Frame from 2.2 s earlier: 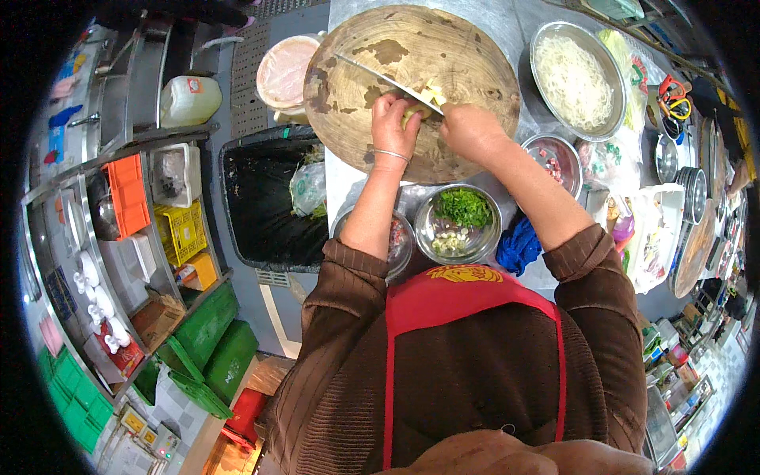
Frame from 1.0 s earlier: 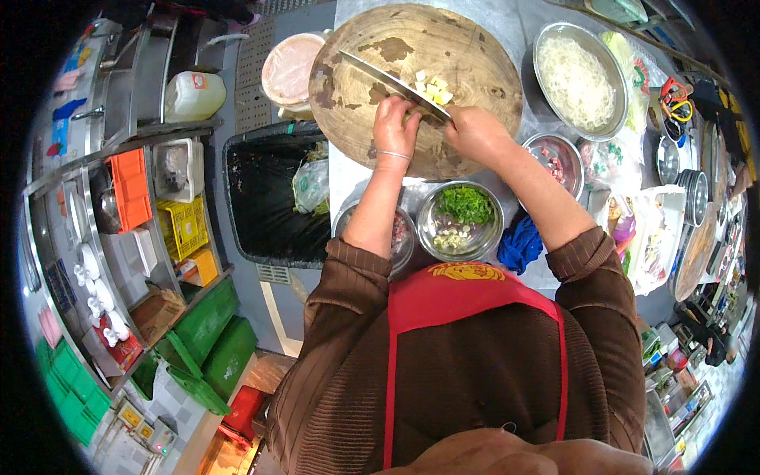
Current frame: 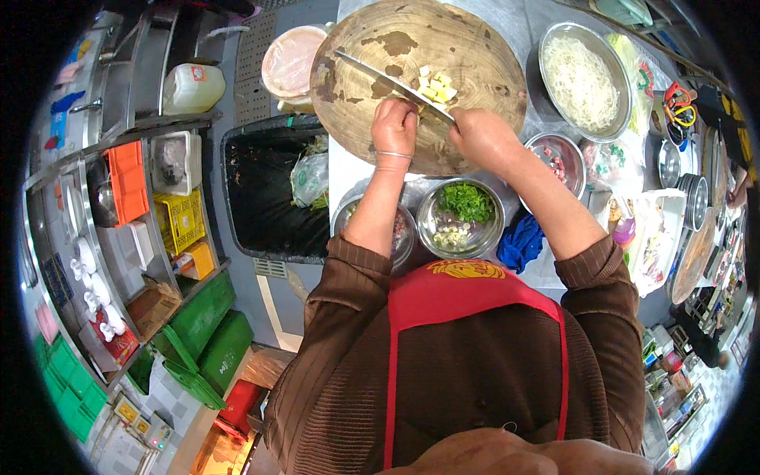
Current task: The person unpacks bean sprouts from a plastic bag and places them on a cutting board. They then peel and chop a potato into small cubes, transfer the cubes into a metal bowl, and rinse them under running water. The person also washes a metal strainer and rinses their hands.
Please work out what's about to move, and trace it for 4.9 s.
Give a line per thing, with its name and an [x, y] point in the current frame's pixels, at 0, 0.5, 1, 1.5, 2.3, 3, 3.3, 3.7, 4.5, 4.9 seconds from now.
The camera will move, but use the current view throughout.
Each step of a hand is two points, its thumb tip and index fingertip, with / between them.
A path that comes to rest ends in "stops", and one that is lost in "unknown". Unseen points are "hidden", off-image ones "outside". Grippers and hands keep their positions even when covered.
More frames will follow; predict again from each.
steel cleaver with wooden handle: [399, 85] [407, 72] [391, 94] [400, 93] [384, 103] [403, 94] [394, 97] [393, 101] [391, 107] [389, 106]
left hand: [413, 113]/[412, 110] [401, 114]/[403, 107] [406, 127]/[405, 117] [406, 132]/[409, 123] [404, 132]/[407, 124] [419, 130]/[410, 115] [413, 128]/[410, 117] [411, 129]/[409, 119] [409, 135]/[408, 124] [407, 134]/[407, 131]
right hand: [455, 129]/[460, 126] [458, 121]/[461, 117] [450, 138]/[452, 133] [456, 136]/[460, 133] [445, 138]/[447, 132] [459, 138]/[463, 135] [454, 136]/[457, 133] [453, 138]/[456, 134] [448, 143]/[453, 140] [446, 144]/[450, 142]

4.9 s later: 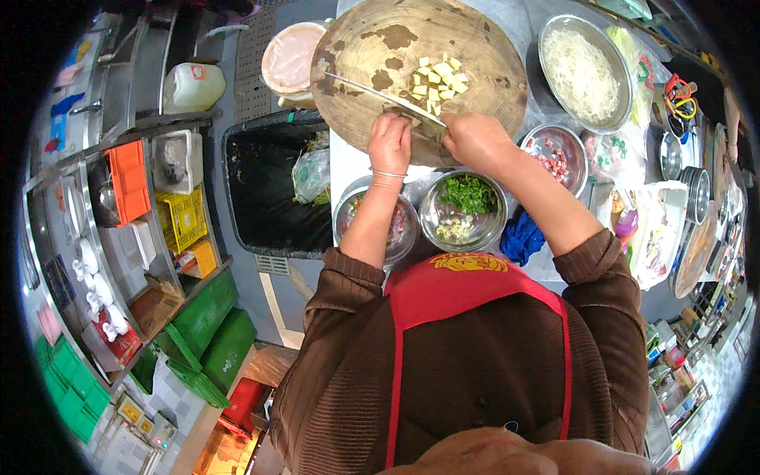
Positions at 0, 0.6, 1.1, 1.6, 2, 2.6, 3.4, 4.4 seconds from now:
steel cleaver with wooden handle: [389, 99] [388, 104] [418, 76] [424, 72] [461, 38] [438, 70] [612, 210] [655, 259]
small steel bowl: [670, 154] [670, 154] [670, 154] [670, 154] [670, 154] [670, 154] [670, 154] [686, 148]
left hand: [408, 127]/[408, 123] [404, 128]/[404, 126] [417, 111]/[408, 103] [353, 81]/[382, 67] [367, 83]/[404, 70] [372, 84]/[418, 69] [618, 136]/[625, 117] [668, 140]/[666, 135]
right hand: [447, 136]/[451, 134] [445, 141]/[447, 139] [454, 129]/[455, 126] [448, 125]/[452, 139] [465, 90]/[466, 102] [453, 99]/[459, 113] [598, 266]/[593, 277] [631, 297]/[627, 299]

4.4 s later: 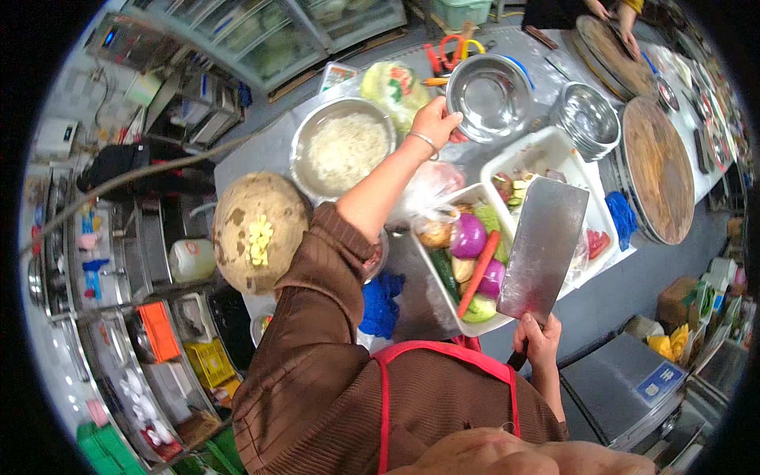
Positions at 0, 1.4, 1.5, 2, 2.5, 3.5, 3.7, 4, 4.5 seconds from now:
steel cleaver with wooden handle: [541, 249] [270, 243] [270, 236] [294, 244] [285, 247] [265, 204] stops
yellow potato pieces: [259, 240] [259, 240] [265, 248] [264, 245] [265, 238] [230, 236] [229, 239] [211, 305] [273, 429]
small steel bowl: [488, 97] [222, 238] [222, 238] [222, 238] [222, 238] [235, 230] [233, 231] [215, 297] [277, 427]
left hand: [457, 117]/[456, 113] [264, 244]/[251, 234] [262, 241]/[253, 230] [264, 237]/[264, 232] [257, 230]/[266, 221] [223, 239]/[219, 238] [226, 248]/[227, 246] [212, 316]/[212, 310] [284, 438]/[283, 437]
right hand: [526, 315]/[523, 320] [304, 254]/[302, 245] [304, 255]/[308, 250] [326, 266]/[332, 273] [310, 268]/[316, 272] [295, 236]/[290, 217] [296, 234]/[291, 218] [288, 294]/[283, 287] [286, 395]/[287, 394]

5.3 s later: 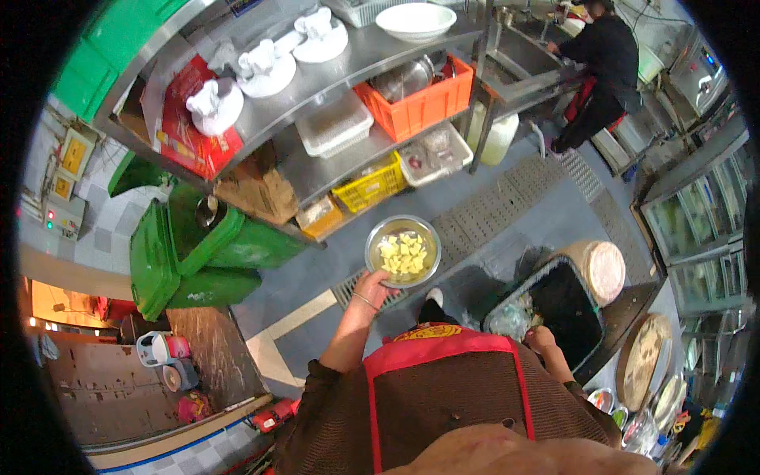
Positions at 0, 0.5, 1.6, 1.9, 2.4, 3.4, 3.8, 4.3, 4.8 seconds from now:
yellow potato pieces: [403, 254] [427, 164] [505, 76] [501, 75] [490, 68] [486, 59] [487, 61] [486, 57] [498, 63]
small steel bowl: [403, 251] [428, 161] [505, 73] [500, 72] [489, 65] [486, 58] [481, 58] [485, 54] [496, 61]
left hand: [385, 272]/[391, 262] [411, 172]/[419, 169] [503, 78]/[504, 82] [499, 76]/[497, 79] [493, 69]/[488, 72] [491, 61]/[486, 64] [488, 61]/[480, 64] [488, 59]/[483, 63] [477, 43]/[476, 43]
right hand: [530, 332]/[530, 337] [507, 224]/[507, 228] [541, 66]/[538, 63] [522, 46]/[520, 43] [471, 18]/[464, 13] [487, 54]/[479, 48] [490, 56]/[484, 53] [494, 48]/[493, 53] [505, 59]/[503, 64]

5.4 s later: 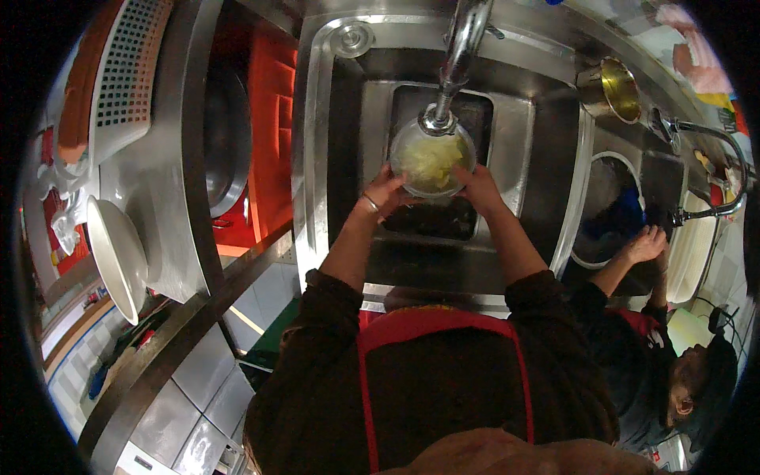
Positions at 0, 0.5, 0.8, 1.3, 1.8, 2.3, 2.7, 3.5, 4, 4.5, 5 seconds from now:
yellow potato pieces: [431, 160] [385, 177] [383, 186] [395, 190] [391, 192] [377, 215] [355, 224] [360, 246] [368, 244] [377, 242] [385, 239]
small steel bowl: [433, 158] [388, 178] [386, 185] [396, 188] [394, 191] [381, 210] [363, 221] [357, 240] [363, 235] [384, 232] [388, 236]
chrome faucet lever: [493, 31] [493, 31] [493, 31] [460, 21] stops
left hand: [406, 171]/[402, 155] [376, 209]/[361, 183] [372, 212]/[353, 191] [379, 211]/[359, 190] [379, 214]/[361, 191] [360, 231]/[349, 199] [339, 235]/[330, 205] [352, 222]/[327, 210] [370, 230]/[338, 218] [362, 244]/[339, 228] [341, 269]/[322, 231]
right hand: [454, 165]/[451, 165] [484, 112]/[479, 112] [522, 36]/[513, 36] [504, 4]/[487, 10] [410, 171]/[397, 164] [385, 203]/[367, 190] [365, 215]/[349, 195] [363, 226]/[341, 195] [370, 227]/[352, 198] [377, 225]/[361, 199] [371, 244]/[353, 227]

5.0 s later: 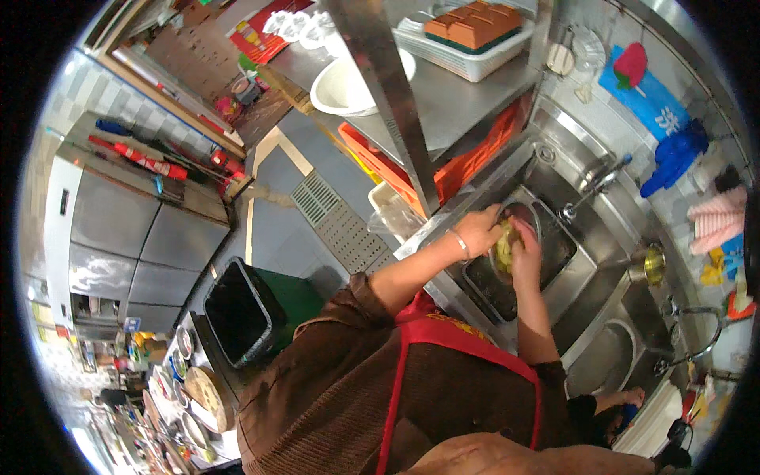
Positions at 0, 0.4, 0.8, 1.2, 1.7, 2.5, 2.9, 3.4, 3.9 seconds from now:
yellow potato pieces: [507, 247] [438, 242] [387, 233] [295, 111] [342, 72] [342, 72] [342, 72] [342, 72] hidden
small steel bowl: [515, 242] [450, 240] [381, 226] [288, 109] [334, 71] [334, 71] [334, 71] [334, 71] hidden
two-handled steel strainer pot: hidden hidden [392, 147] [392, 147] [392, 147] [391, 138] [384, 134] [358, 176] [366, 264]
left hand: [498, 227]/[498, 207] [418, 238]/[427, 220] [342, 224]/[350, 211] [269, 121]/[278, 118] [305, 96]/[317, 97] [304, 239]/[310, 239] [309, 233]/[316, 231] [300, 222]/[308, 221] [324, 254]/[348, 267]
right hand: [511, 235]/[510, 220] [433, 253]/[423, 241] [397, 223]/[392, 216] [453, 230]/[454, 223] [398, 201]/[403, 197] [411, 152]/[423, 161] [421, 141]/[418, 140] [390, 206]/[391, 199] [377, 317]/[376, 309]

